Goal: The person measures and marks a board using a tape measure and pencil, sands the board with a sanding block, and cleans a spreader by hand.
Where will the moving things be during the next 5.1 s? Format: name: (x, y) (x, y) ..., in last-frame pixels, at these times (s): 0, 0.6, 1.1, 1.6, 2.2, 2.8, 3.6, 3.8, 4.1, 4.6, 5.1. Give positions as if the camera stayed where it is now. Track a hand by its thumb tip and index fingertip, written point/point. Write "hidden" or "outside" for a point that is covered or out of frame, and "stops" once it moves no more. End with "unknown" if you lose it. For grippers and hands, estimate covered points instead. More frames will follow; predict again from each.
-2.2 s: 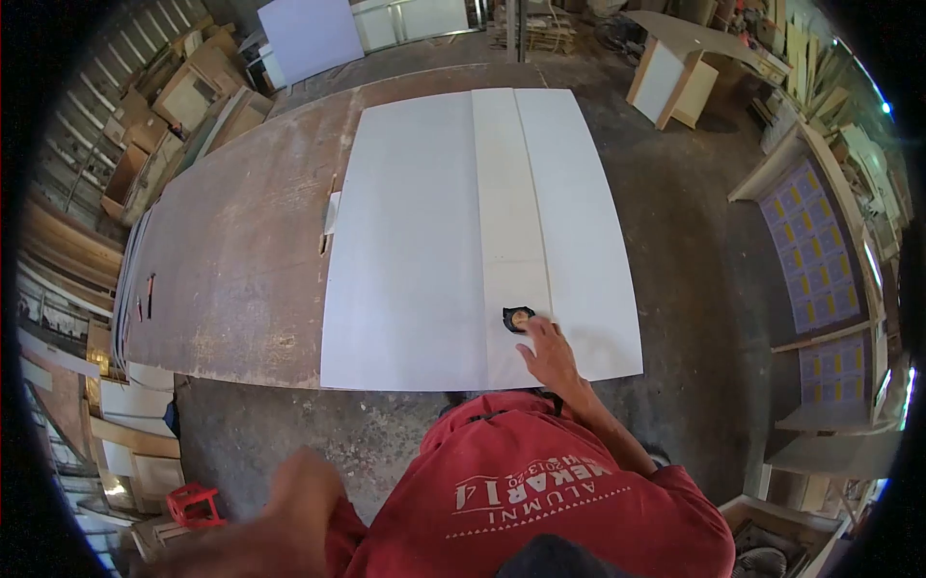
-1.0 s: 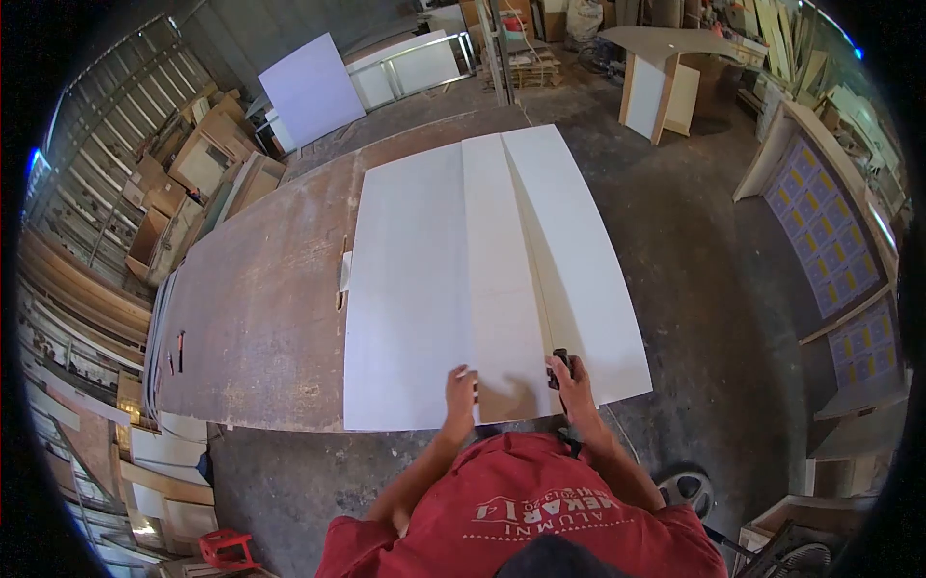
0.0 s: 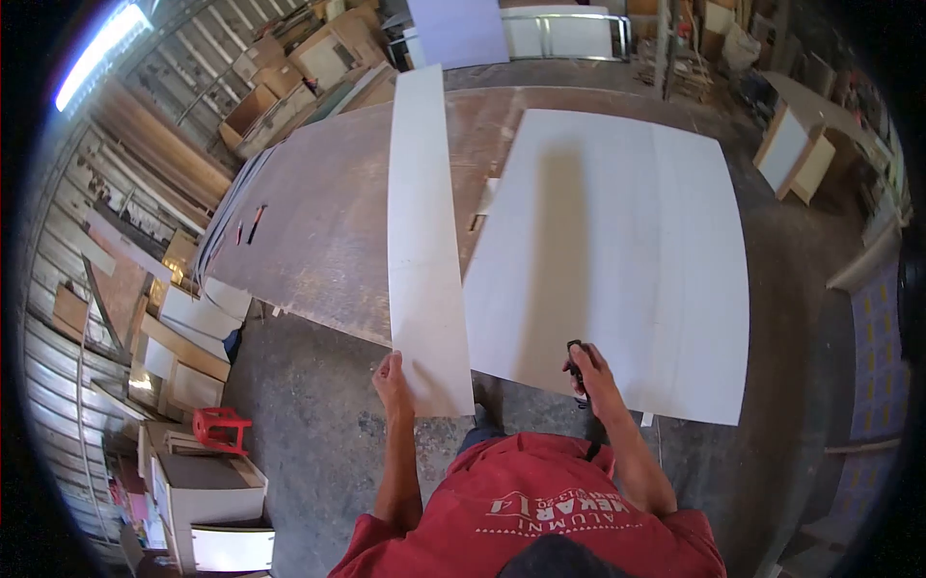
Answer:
black tape measure: (577, 358) (446, 365) (391, 361) (380, 313) (391, 293) stops
narrow plywood strip with one white face: (424, 231) (375, 271) (359, 251) (359, 251) (373, 249) (354, 217) (633, 290) (632, 292) (643, 298) (684, 331) (691, 325)
left hand: (390, 353)/(402, 356) (338, 355)/(336, 350) (373, 354)/(392, 349) (378, 310)/(374, 301) (324, 359)/(337, 360) (273, 318)/(285, 315) (525, 423)/(504, 400) (525, 405)/(511, 395) (541, 414)/(537, 407) (592, 478)/(585, 464) (612, 491)/(600, 481)
right hand: (576, 347)/(573, 357) (424, 353)/(436, 362) (368, 366)/(390, 341) (411, 380)/(427, 368) (485, 423)/(501, 410) (556, 398)/(570, 385) (654, 360)/(656, 355) (653, 364)/(657, 355) (712, 374)/(721, 362) (729, 378)/(747, 359) (734, 389)/(748, 361)

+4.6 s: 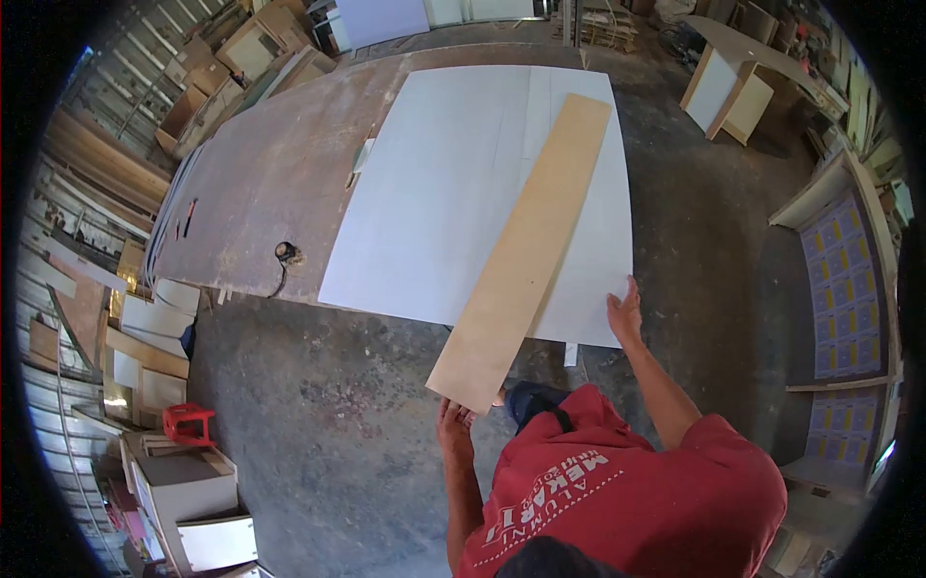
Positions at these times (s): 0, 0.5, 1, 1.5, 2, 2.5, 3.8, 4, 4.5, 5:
narrow plywood strip with one white face: (531, 246) (541, 241) (546, 218) (562, 192) (563, 186) (577, 183) (574, 149) (572, 130) (468, 26) (564, 151)
medium-width white board: (586, 231) (586, 231) (586, 231) (586, 231) (587, 196) (597, 201) (593, 143) (595, 130) outside (484, 140)
left hand: (454, 402)/(452, 391) (483, 418)/(475, 410) (524, 391)/(509, 390) (577, 340)/(561, 341) (573, 339)/(557, 342) (591, 360)/(582, 363) (593, 159)/(576, 166) (599, 128)/(590, 134) outside (597, 157)/(581, 164)
right hand: (610, 297)/(632, 276) (618, 308)/(635, 279) (696, 286)/(694, 280) (683, 237)/(680, 227) (613, 156)/(617, 152) (625, 162)/(627, 164) (599, 156)/(598, 134) (618, 133)/(610, 128) (673, 165)/(657, 183) (616, 84)/(607, 87)

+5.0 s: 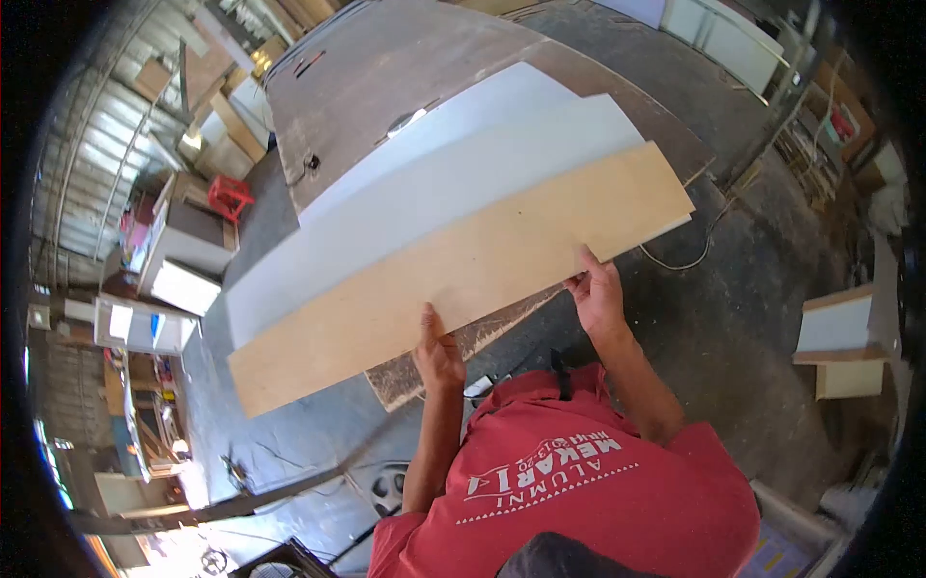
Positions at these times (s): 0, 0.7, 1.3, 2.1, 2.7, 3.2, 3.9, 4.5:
narrow plywood strip with one white face: (470, 267) (486, 305) (502, 337) (487, 328) (518, 307) (494, 316) stops
medium-width white board: (441, 195) (455, 260) (469, 301) (475, 281) stops
left hand: (423, 311)/(424, 301) (378, 420)/(384, 415) (395, 442)/(386, 441) (400, 395)/(384, 393) (451, 359)/(432, 334) (382, 438)/(354, 440) (363, 497)/(365, 495) (290, 444)/(288, 441)
right hand: (583, 250)/(581, 242) (609, 314)/(606, 322) (610, 268)/(607, 274) (502, 330)/(503, 298) (528, 288)/(529, 254) (523, 286)/(521, 254) (312, 453)/(312, 447) (223, 354)/(224, 350)

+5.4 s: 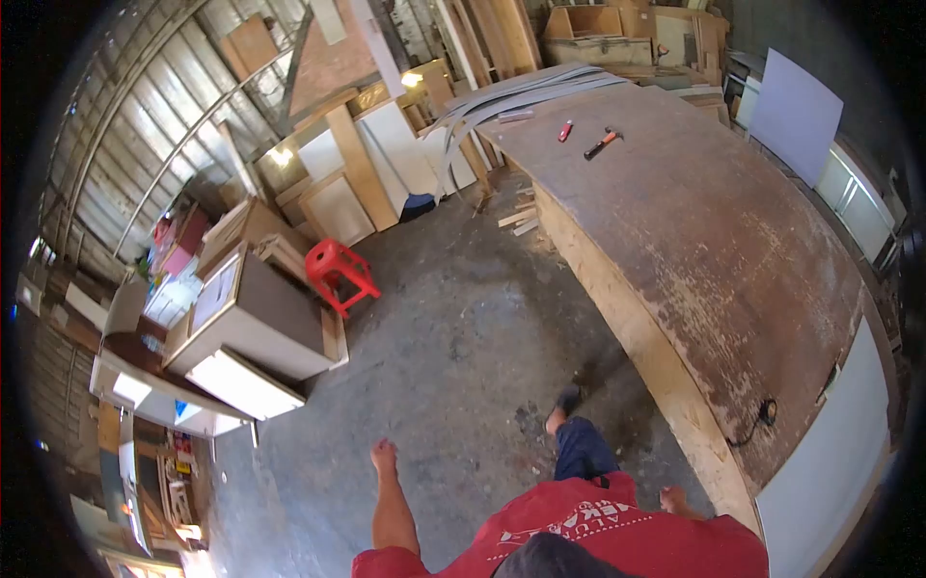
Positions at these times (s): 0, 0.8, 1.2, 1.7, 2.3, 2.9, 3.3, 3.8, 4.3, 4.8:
sanding block: (515, 116) (515, 116) (523, 111) (523, 114) (534, 233) (468, 481) outside hidden hidden hidden
left hand: (393, 445)/(392, 442) (498, 151)/(498, 146) (518, 119)/(520, 107) (533, 122)/(534, 115) (525, 226)/(551, 231) (577, 439)/(583, 468) outside outside unknown
right hand: (656, 493)/(658, 495) (594, 297)/(595, 306) (519, 238)/(524, 244) (434, 275)/(430, 279) (488, 268)/(504, 277) (452, 498)/(480, 497) outside unknown

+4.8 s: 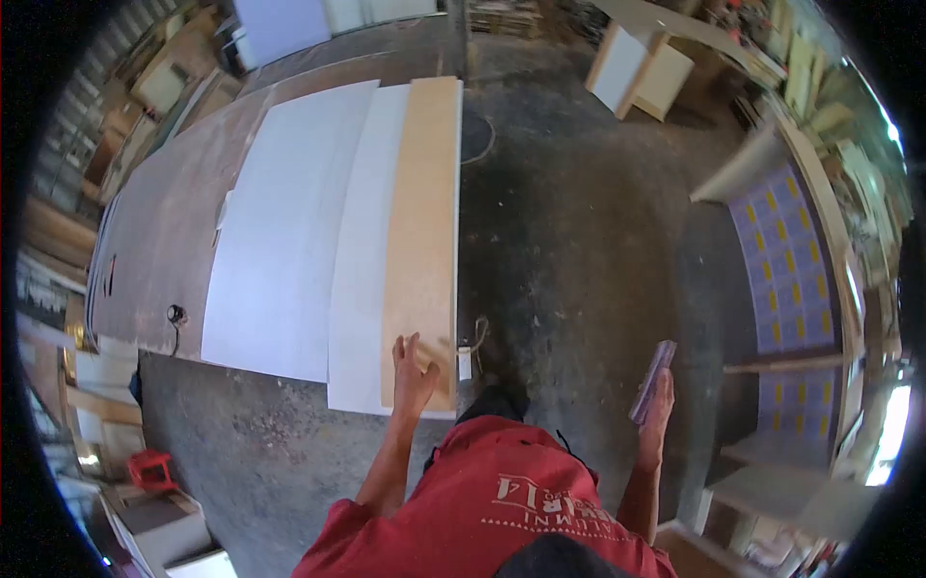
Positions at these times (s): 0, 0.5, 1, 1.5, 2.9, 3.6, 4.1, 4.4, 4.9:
sanding block: (653, 381) (419, 216) (420, 65) (394, 152) (402, 176) (405, 155) (418, 68) (418, 101) (407, 366)
left hand: (433, 365)/(416, 335) (441, 321)/(402, 305) (431, 307)/(405, 314) (413, 222)/(372, 241) (425, 296)/(390, 297) (418, 357)/(390, 361) (403, 387)/(389, 409) (407, 387)/(387, 406) (413, 402)/(397, 437)
right hand: (662, 375)/(653, 369) (434, 263)/(426, 240) (421, 87)/(419, 75) (399, 185)/(394, 175) (393, 188)/(385, 177) (425, 195)/(402, 182) (422, 86)/(411, 74) (430, 125)/(416, 110) (436, 382)/(415, 397)

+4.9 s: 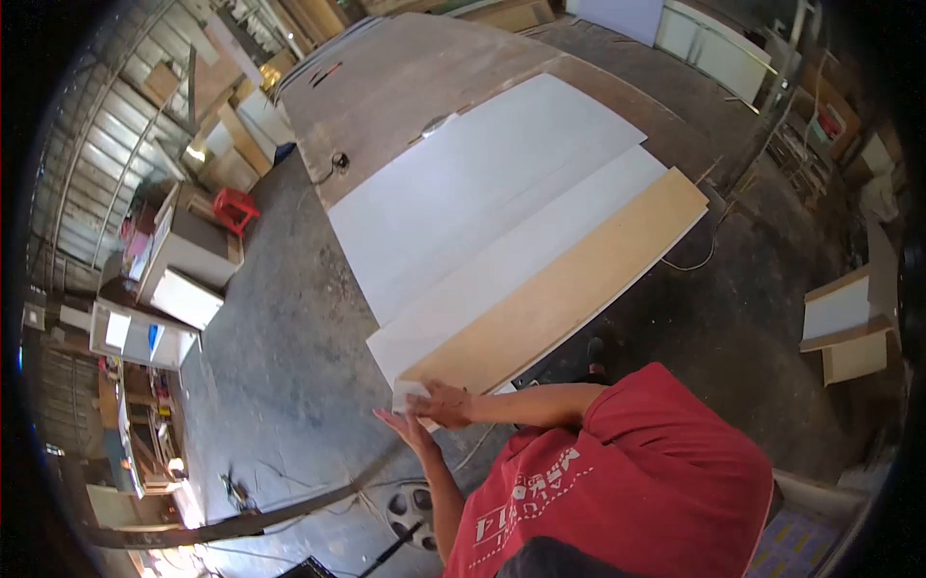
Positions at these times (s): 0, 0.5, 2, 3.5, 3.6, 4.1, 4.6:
narrow plywood strip with one white face: (564, 293) (564, 293) (564, 293) (531, 294) (521, 260) (546, 306) (552, 308)
sanding block: (414, 397) (604, 221) (602, 241) (693, 155) stops
left hand: (406, 406)/(378, 407) (449, 407)/(423, 393) (448, 414)/(418, 402) (350, 424)/(350, 407) (313, 431)/(309, 402) (402, 424)/(394, 415) (414, 432)/(404, 430)
right hand: (436, 411)/(413, 403) (604, 255)/(595, 231) (603, 274)/(594, 251) (627, 201)/(623, 189) (630, 173)/(622, 166) (640, 293)/(624, 273) (619, 304)/(613, 273)

